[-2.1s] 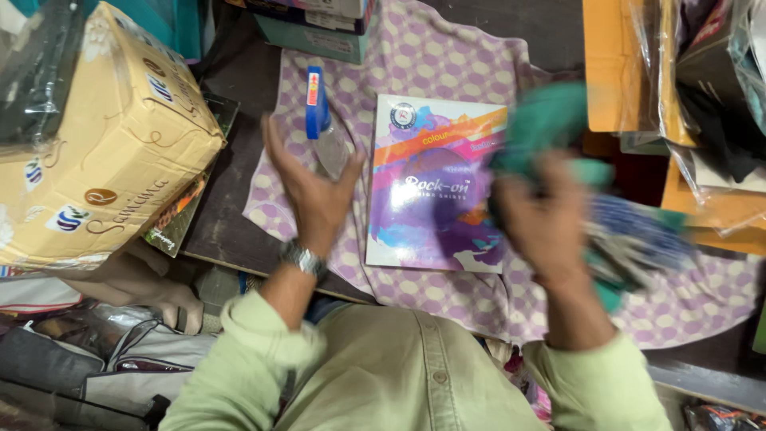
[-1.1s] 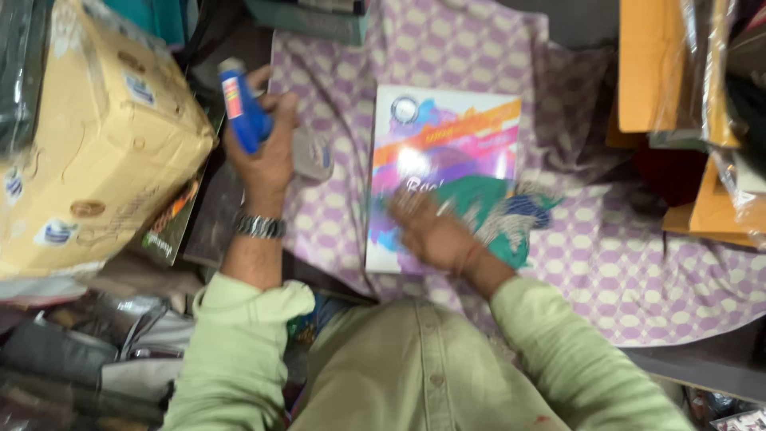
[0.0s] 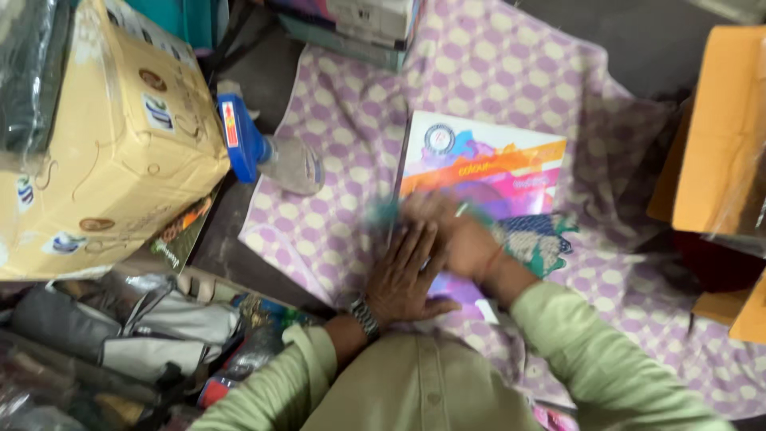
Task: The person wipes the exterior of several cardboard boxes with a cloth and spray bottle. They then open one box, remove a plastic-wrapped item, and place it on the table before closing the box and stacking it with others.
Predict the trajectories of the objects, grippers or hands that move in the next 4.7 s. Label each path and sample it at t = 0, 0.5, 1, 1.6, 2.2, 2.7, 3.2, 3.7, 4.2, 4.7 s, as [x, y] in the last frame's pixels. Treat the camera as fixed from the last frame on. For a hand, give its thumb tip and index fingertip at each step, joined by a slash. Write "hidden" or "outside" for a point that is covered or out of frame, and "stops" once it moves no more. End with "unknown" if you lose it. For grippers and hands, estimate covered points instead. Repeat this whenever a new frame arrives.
green patterned wiping cloth: [503, 237] [494, 248] [474, 216] [488, 251] [548, 205] [540, 202] [534, 200] [516, 234] [516, 302] [541, 296]
left hand: [455, 309]/[445, 241] [458, 330]/[447, 258] [451, 346]/[448, 266] [448, 344]/[451, 256] [458, 273]/[415, 209] [461, 296]/[423, 216] [462, 301]/[435, 217] [462, 298]/[432, 217] [464, 299]/[431, 218] [469, 305]/[433, 217]
right hand: [436, 228]/[418, 187] [407, 259]/[398, 211] [396, 202]/[416, 155] [408, 250]/[417, 203] [495, 197]/[558, 165] [477, 167]/[524, 131] [468, 185]/[511, 145] [455, 240]/[486, 196] [449, 285]/[467, 238] [487, 271]/[519, 232]

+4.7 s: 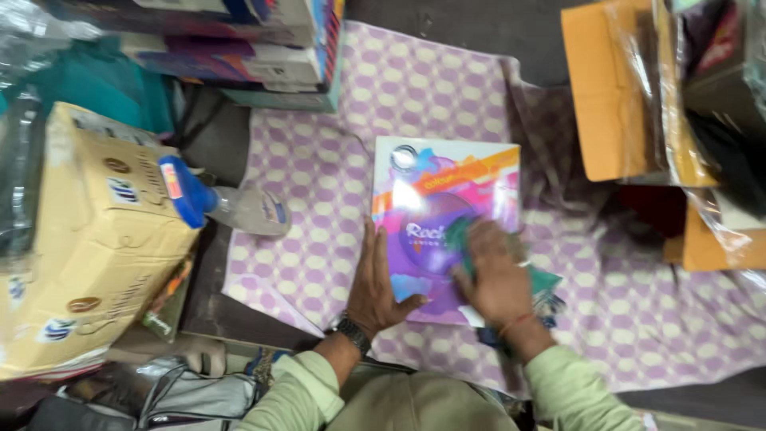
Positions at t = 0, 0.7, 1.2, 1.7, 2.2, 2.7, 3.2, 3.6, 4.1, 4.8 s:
green patterned wiping cloth: [503, 273] [481, 225] [475, 264] [479, 297] [490, 309] [582, 328] [635, 300] [558, 354] [680, 357] outside
colourful Rock-on shirt box: [445, 227] [445, 227] [445, 227] [445, 227] [446, 211] [466, 229] [467, 246] [424, 215] [490, 273] [502, 336]
left hand: [428, 293]/[381, 222] [429, 293]/[381, 221] [423, 296]/[375, 222] [368, 261]/[348, 211] [405, 276]/[360, 240] [438, 310]/[447, 300] [440, 333]/[478, 349] [408, 365]/[397, 324] outside/[391, 345] outside
right hand: [448, 262]/[468, 219] [430, 200]/[457, 168] [410, 265]/[414, 224] [434, 323]/[448, 276] [485, 314]/[501, 276] [609, 323]/[621, 289] [532, 342]/[580, 296] [632, 293]/[608, 263] outside outside/[638, 360]

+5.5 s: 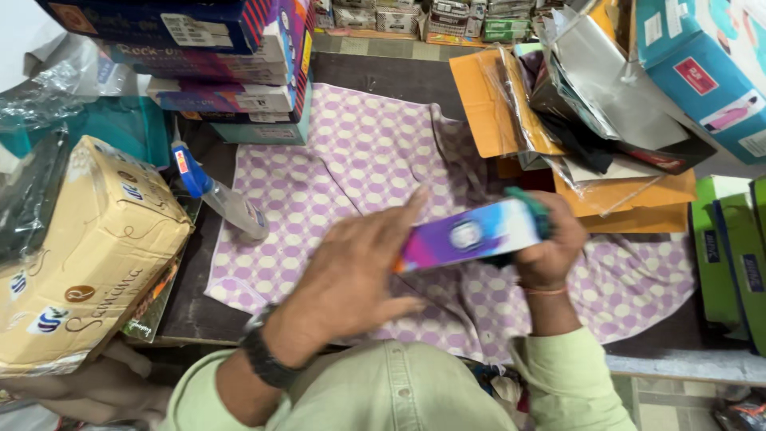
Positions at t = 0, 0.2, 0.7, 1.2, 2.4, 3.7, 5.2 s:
green patterned wiping cloth: [522, 227] [486, 270] [463, 204] [461, 230] [436, 194] [345, 252] [479, 230]
colourful Rock-on shirt box: [455, 237] [422, 245] [392, 244] [439, 231] [390, 234] [364, 242] [314, 208]
left hand: [411, 301]/[402, 196] [350, 289]/[336, 231] [372, 282]/[303, 226] [382, 290]/[333, 237] [352, 277]/[329, 232] [329, 302]/[299, 261] [313, 272]/[273, 251]
right hand: [519, 260]/[520, 197] [557, 243]/[530, 208] [434, 226]/[428, 199] [416, 322]/[398, 259] [455, 232]/[455, 233] [387, 269]/[392, 237] [419, 267]/[420, 250]

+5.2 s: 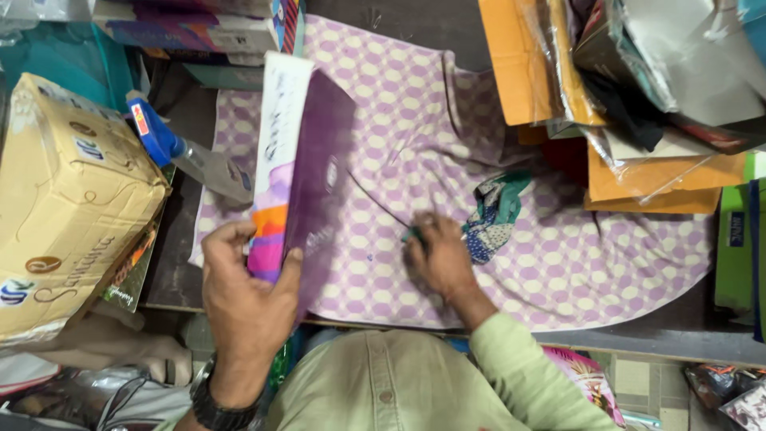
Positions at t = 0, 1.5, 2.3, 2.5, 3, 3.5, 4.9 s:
colourful Rock-on shirt box: [299, 180] [349, 224] [352, 227] [326, 198] [366, 236] [364, 205] hidden
left hand: [297, 256]/[250, 232] [312, 238]/[283, 242] [251, 171]/[285, 174] [263, 213]/[280, 223] [311, 249]/[298, 244] [277, 224]/[285, 209] [549, 59]/outside
right hand: [415, 243]/[418, 224] [469, 202]/[470, 206] [409, 218]/[407, 212] [426, 209]/[410, 211] [437, 274]/[439, 269] [435, 259]/[437, 235] [502, 199]/[547, 88]

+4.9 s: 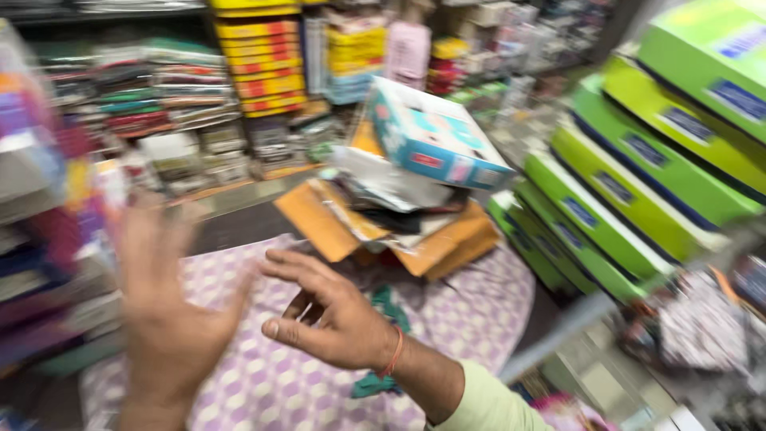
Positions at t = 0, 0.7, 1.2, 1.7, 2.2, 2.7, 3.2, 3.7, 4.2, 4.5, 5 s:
green patterned wiping cloth: [385, 329] [385, 329] [385, 329] [385, 329] [385, 329] [385, 329] [386, 317] [386, 307] [395, 305] [399, 305] [397, 321]
green and white AN-FIVE box: [712, 54] [712, 54] [712, 54] [712, 54] outside outside [355, 367] [300, 360] stops
left hand: [243, 267]/[188, 211] [492, 331]/[477, 306] [351, 385]/[327, 347] [423, 341]/[412, 308] [702, 144]/[643, 138] [693, 188]/[656, 151] outside/[293, 398] outside [256, 430]/[235, 425] outside outside/[108, 428]
right hand: [275, 330]/[263, 269] [469, 361]/[461, 327] [370, 384]/[368, 334] [461, 325]/[465, 287] outside [664, 252]/[739, 248] [422, 399]/[415, 330] [381, 342]/[388, 304] [396, 335]/[399, 308] [397, 334]/[401, 308] [400, 309]/[401, 289]

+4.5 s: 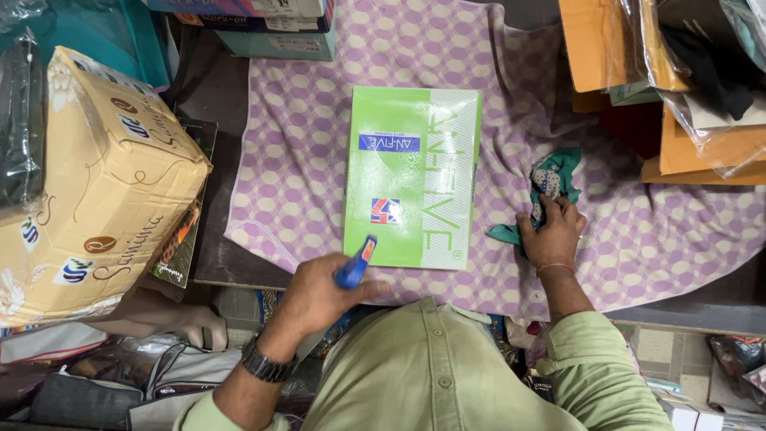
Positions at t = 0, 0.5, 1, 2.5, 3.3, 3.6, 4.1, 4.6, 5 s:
clear spray bottle with blue trigger head: [335, 293] [240, 175] [250, 130] stops
green patterned wiping cloth: [547, 194] [541, 212] [385, 149] [381, 124] [416, 113] [385, 196] [372, 148] [438, 108] [449, 160]
left hand: [384, 288]/[357, 283] [265, 147]/[240, 117] [319, 200]/[268, 179] [371, 205]/[324, 169] [396, 213]/[341, 165] [382, 204]/[330, 164] [386, 212]/[331, 165] [411, 207]/[366, 164] [422, 205]/[377, 161]
right hand: [518, 218]/[542, 197] [557, 202]/[578, 184] [390, 161]/[399, 122] [367, 155]/[388, 119] [400, 134]/[421, 98] [382, 209]/[380, 171] [368, 167]/[368, 123] [429, 120]/[449, 81] [430, 160]/[453, 117]

